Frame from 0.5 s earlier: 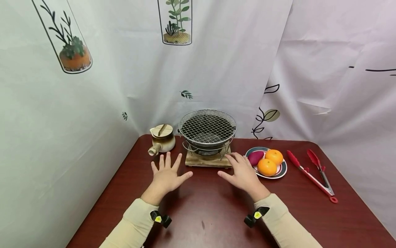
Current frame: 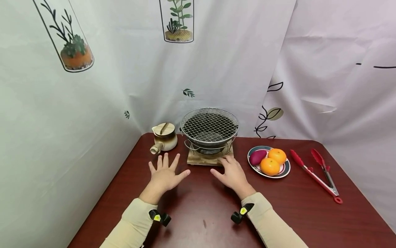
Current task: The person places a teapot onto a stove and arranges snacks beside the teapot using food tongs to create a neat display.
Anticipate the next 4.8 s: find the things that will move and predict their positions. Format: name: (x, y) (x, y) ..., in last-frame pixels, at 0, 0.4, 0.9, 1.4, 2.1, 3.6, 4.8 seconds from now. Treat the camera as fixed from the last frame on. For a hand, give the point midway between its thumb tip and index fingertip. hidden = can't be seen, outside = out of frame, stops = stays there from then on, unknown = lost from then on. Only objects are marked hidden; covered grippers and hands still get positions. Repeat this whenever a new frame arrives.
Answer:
left hand: (180, 163) (177, 162) (173, 156) (157, 142) (152, 142) (155, 144) (156, 145)

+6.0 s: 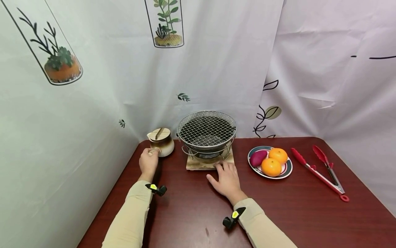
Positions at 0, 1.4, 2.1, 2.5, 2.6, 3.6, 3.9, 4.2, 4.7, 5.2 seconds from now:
brown and cream ceramic teapot: (161, 142) (158, 136) (156, 132) (155, 131) (155, 129) (153, 125) (152, 123) (152, 121) (153, 117) (158, 113)
left hand: (152, 151) (148, 145) (145, 141) (144, 139) (143, 138) (140, 133) (139, 131) (139, 129) (141, 125) (144, 120)

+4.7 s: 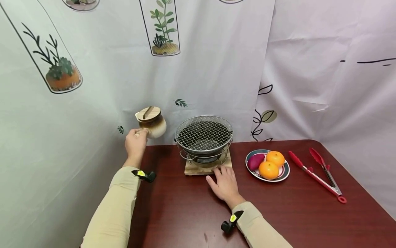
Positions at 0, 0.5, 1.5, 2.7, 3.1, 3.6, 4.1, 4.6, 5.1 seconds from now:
brown and cream ceramic teapot: (152, 123) (156, 119) (168, 112) (185, 111) (190, 112) (193, 113) (196, 113) stops
left hand: (139, 130) (143, 126) (155, 119) (173, 117) (177, 117) (181, 117) (184, 117) (185, 118) (182, 117)

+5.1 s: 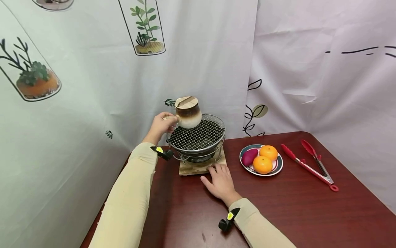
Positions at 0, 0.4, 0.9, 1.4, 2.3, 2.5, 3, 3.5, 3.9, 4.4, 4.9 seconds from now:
left hand: (172, 117) (168, 115) (164, 113) (165, 113) (160, 112) (159, 111) (162, 117) (171, 133) (175, 147) (182, 163) (190, 171)

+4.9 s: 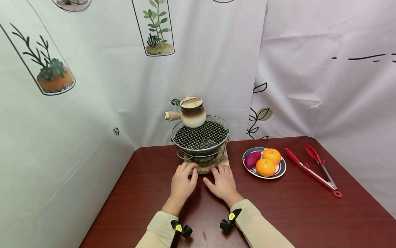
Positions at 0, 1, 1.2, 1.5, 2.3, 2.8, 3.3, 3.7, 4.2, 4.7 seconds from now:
left hand: (193, 169) (200, 173) (199, 173) (199, 175) stops
right hand: (205, 176) (205, 177) (205, 177) (205, 177) (207, 173) (211, 171) (223, 169) (236, 163) (262, 158) (288, 158)

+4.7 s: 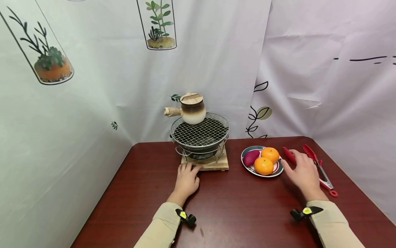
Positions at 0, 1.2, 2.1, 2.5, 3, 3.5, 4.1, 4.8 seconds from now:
red and steel food tongs: (314, 169) (313, 169) (313, 169) (315, 165) (306, 162) (302, 163) (299, 164) (297, 166)
right hand: (286, 157) (315, 169) (317, 173) (318, 170) (308, 165) (302, 167) (298, 169) (296, 170)

